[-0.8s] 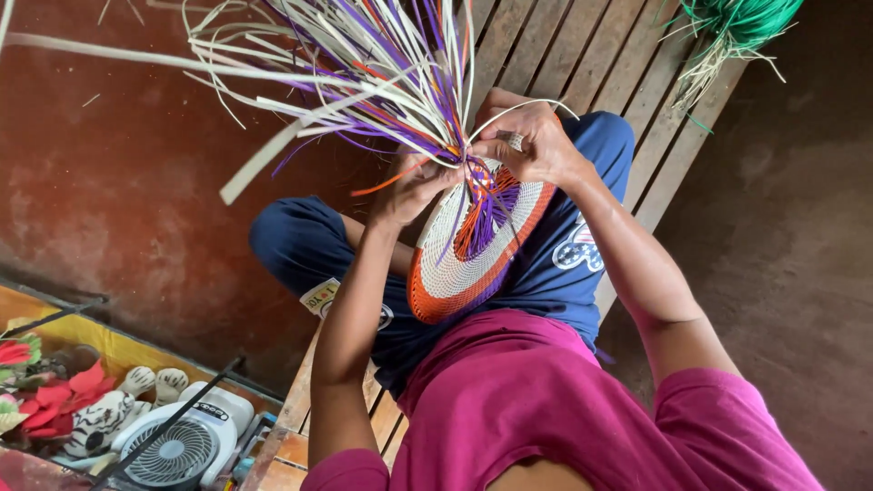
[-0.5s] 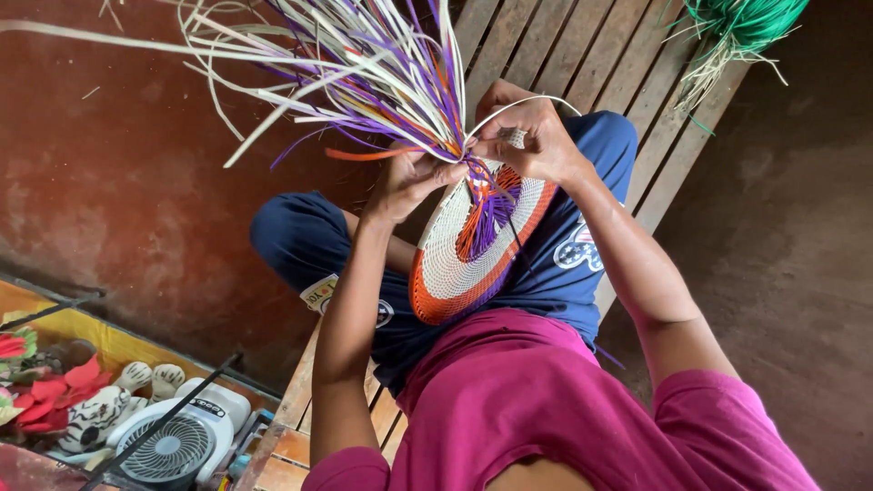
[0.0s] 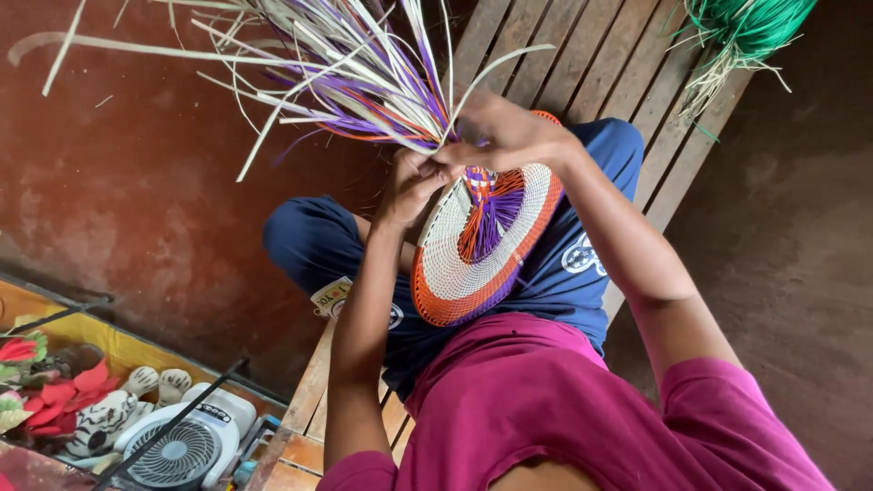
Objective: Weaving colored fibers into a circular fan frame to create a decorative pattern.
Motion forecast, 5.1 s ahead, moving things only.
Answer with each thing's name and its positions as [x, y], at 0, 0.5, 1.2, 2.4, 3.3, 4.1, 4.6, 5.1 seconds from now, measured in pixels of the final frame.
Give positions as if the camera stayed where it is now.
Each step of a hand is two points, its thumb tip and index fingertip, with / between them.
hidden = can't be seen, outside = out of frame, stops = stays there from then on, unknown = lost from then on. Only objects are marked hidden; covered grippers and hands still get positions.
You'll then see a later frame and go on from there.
round woven fan with loose fiber ends: [484, 222] [461, 221] [483, 157] [459, 97] [469, 70] [499, 77] [475, 76] [476, 211]
left hand: [456, 171]/[454, 170] [407, 190]/[410, 169] [390, 138]/[382, 121] [389, 120]/[371, 109] [417, 123]/[401, 107] [435, 146]/[406, 91] [431, 150]/[398, 98] [431, 157]/[425, 110]
right hand: [440, 158]/[428, 149] [348, 29]/[350, 38] [367, 126]/[366, 124] [410, 189]/[405, 196] [469, 157]/[465, 148] [454, 145]/[464, 139] [433, 139]/[436, 150] [472, 124]/[459, 118]

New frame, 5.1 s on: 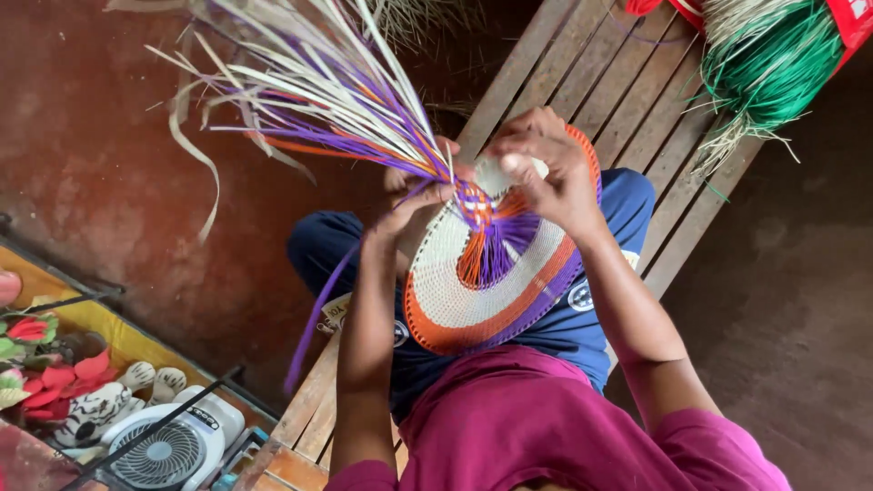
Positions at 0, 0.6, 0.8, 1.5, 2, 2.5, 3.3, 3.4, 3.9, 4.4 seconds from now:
round woven fan with loose fiber ends: [494, 243] [501, 260] [512, 257] [512, 259] [517, 263] [504, 255] [454, 239] [454, 239] [396, 294] [350, 343]
left hand: [457, 189]/[455, 147] [462, 208]/[470, 185] [489, 208]/[502, 176] [475, 201]/[465, 206] [475, 204]/[463, 226] [454, 194]/[452, 216] [486, 120]/[482, 144] [517, 100]/[523, 110] [507, 249]/[468, 248] [444, 275]/[415, 272]
right hand: [500, 164]/[487, 158] [570, 119]/[553, 108] [543, 74]/[543, 87] [483, 203]/[485, 191] [483, 195]/[490, 203] [457, 183]/[453, 188] [548, 160]/[552, 159] [584, 147]/[572, 141] [499, 235]/[526, 229] [518, 244]/[531, 225]

